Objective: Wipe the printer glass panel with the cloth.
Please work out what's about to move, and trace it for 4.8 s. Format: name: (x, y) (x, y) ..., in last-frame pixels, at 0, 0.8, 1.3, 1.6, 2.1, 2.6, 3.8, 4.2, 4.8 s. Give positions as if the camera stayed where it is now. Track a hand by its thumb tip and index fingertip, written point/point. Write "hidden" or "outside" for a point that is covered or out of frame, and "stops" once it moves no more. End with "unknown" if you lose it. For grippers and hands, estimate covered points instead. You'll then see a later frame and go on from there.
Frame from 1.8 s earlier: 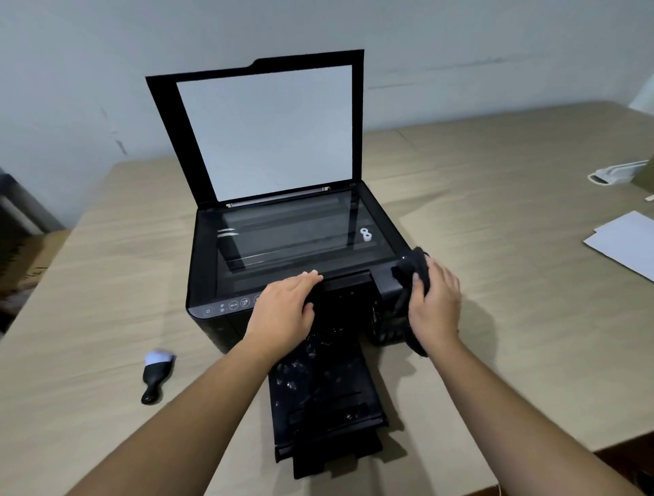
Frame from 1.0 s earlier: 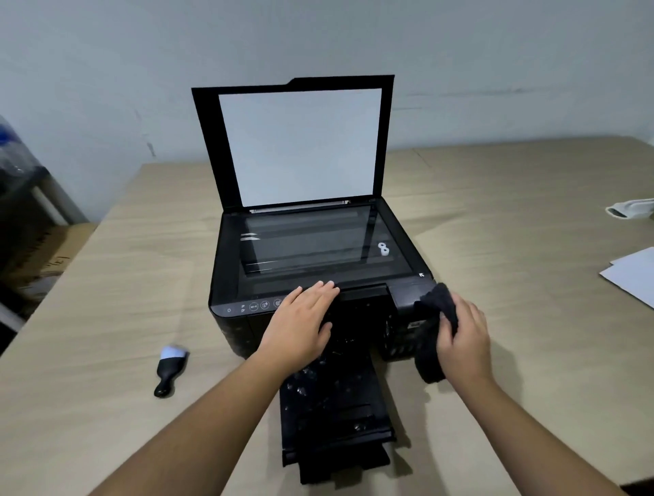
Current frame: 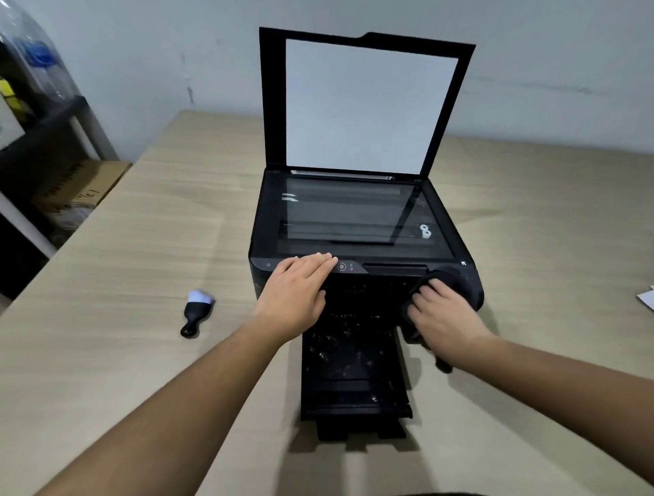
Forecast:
black cloth: (437, 288) (430, 292) (432, 300) (438, 310) (437, 310) (433, 315) (381, 295) (392, 294) (379, 299)
left hand: (318, 296)/(330, 262) (315, 297)/(330, 262) (324, 291)/(330, 261) (325, 293)/(330, 262) (324, 292)/(329, 261) (323, 292)/(329, 261) (293, 276)/(301, 256) (270, 266)/(274, 250) (266, 267)/(270, 260)
right hand: (423, 317)/(427, 317) (413, 329)/(406, 318) (412, 321)/(408, 314) (412, 340)/(408, 330) (413, 337)/(411, 328) (401, 335)/(399, 327) (381, 304)/(399, 287) (383, 305)/(406, 290) (387, 310)/(405, 287)

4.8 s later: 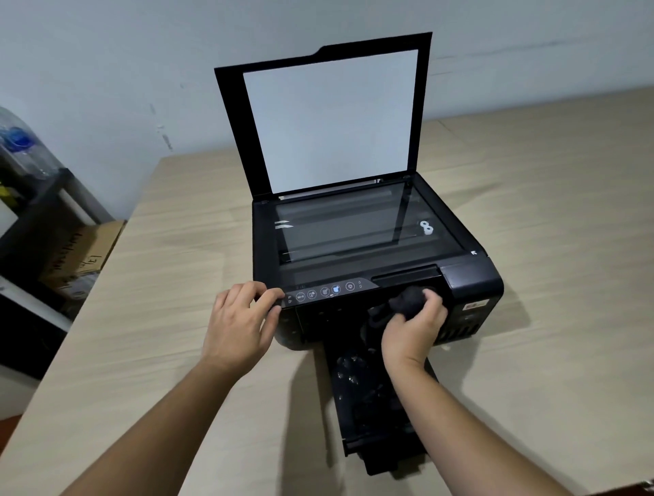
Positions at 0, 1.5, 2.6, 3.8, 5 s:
black cloth: (395, 309) (338, 311) (322, 311) (279, 321) (291, 319)
left hand: (273, 305)/(276, 296) (239, 325)/(268, 299) (207, 331)/(252, 278) (206, 317)/(248, 272) (213, 308)/(253, 269)
right hand: (406, 319)/(419, 291) (326, 335)/(307, 326) (312, 338)/(298, 329) (286, 349)/(280, 330) (300, 338)/(296, 329)

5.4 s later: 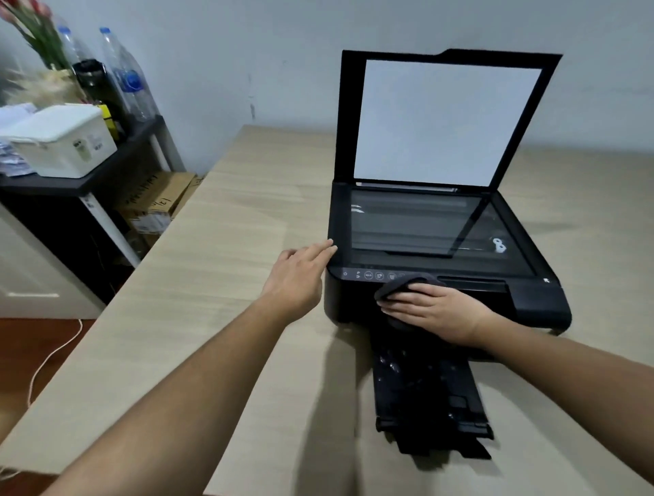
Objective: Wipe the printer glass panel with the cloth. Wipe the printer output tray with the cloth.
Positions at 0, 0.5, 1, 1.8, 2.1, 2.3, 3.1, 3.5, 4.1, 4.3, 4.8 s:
black cloth: (407, 291) (380, 288) (460, 316) (449, 357) (437, 355) (425, 372) (405, 362) (419, 352) (445, 355) (524, 361) (525, 355)
left hand: (311, 270)/(335, 238) (316, 292)/(342, 262) (330, 288)/(350, 264) (371, 358)/(381, 365) (364, 364)/(388, 361) (366, 370)/(386, 361) (368, 373)/(387, 360) (372, 372)/(389, 364) (372, 368)/(387, 363) stops
right hand: (425, 317)/(393, 303) (399, 317)/(371, 298) (463, 338)/(424, 314) (440, 361)/(436, 337) (408, 361)/(405, 332) (432, 391)/(407, 357) (388, 373)/(372, 344) (395, 349)/(381, 321) (448, 379)/(434, 368) (477, 353)/(477, 339) (480, 364)/(470, 344)

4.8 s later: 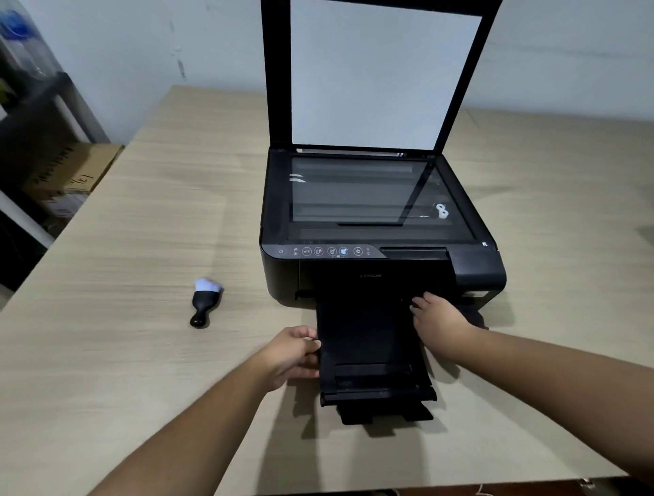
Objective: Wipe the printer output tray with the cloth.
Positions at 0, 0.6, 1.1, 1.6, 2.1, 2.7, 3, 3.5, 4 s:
black cloth: (465, 317) (475, 338) (431, 252) (375, 264) (367, 266) (438, 259) (323, 244) (412, 261) (372, 341)
left hand: (317, 344)/(328, 341) (308, 329)/(308, 342) (313, 211)/(305, 193) (283, 220)/(276, 205) (273, 222)/(275, 205) (271, 223)/(276, 203) (260, 224)/(274, 202) (262, 233)/(274, 210) (300, 330)/(309, 330)
right hand: (425, 329)/(416, 311) (458, 312)/(435, 325) (439, 242)/(413, 213) (379, 253)/(354, 227) (358, 240)/(348, 227) (441, 235)/(431, 214) (313, 244)/(288, 223) (412, 282)/(379, 259) (381, 350)/(354, 320)

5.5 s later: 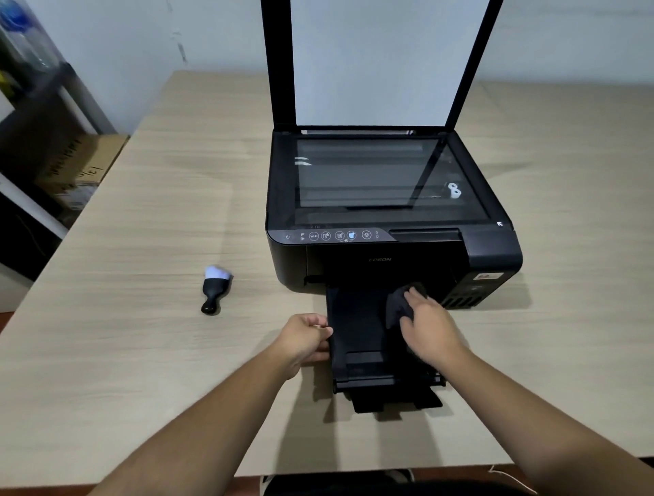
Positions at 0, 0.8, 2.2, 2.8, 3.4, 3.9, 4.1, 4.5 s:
black cloth: (404, 309) (374, 316) (391, 313) (356, 339) (364, 334) (415, 313) (444, 368) (454, 378)
left hand: (328, 328)/(336, 325) (332, 327)/(336, 325) (316, 329)/(331, 336) (305, 298)/(332, 332) (308, 295)/(326, 331) (335, 326)/(333, 334) stops
right hand: (405, 316)/(407, 290) (365, 327)/(337, 303) (399, 326)/(360, 309) (368, 354)/(323, 355) (374, 351)/(329, 348) (427, 319)/(395, 293) (461, 378)/(420, 346) (471, 394)/(425, 365)

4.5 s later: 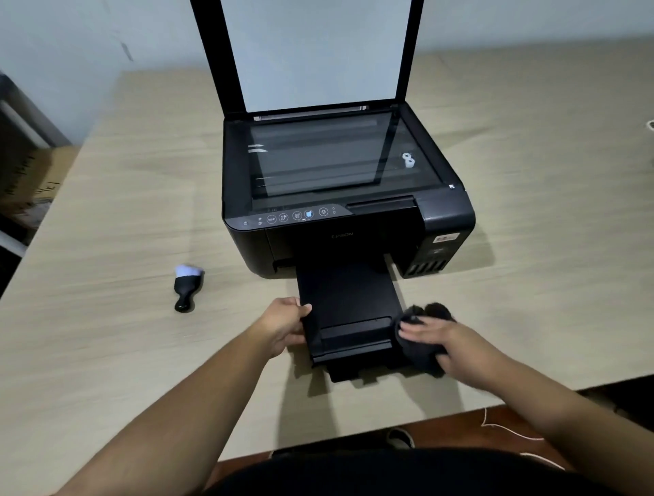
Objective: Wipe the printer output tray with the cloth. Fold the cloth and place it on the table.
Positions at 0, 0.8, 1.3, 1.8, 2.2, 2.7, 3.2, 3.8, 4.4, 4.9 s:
black cloth: (424, 337) (428, 361) (436, 350) (296, 293) (219, 329) (203, 318) (47, 317) outside (32, 367) (79, 370)
left hand: (309, 307)/(309, 310) (306, 310)/(312, 309) (306, 310)/(306, 314) (261, 309)/(263, 281) (193, 324)/(183, 316) (120, 277)/(120, 279) (59, 241)/(27, 262) outside outside outside
right hand: (441, 350)/(396, 330) (432, 350)/(396, 356) (440, 338)/(413, 352) (303, 284)/(280, 274) (241, 330)/(217, 314) (202, 298)/(210, 299) (86, 273)/(84, 257) (51, 182)/(49, 192) (138, 327)/(142, 331) (125, 293)/(127, 288)

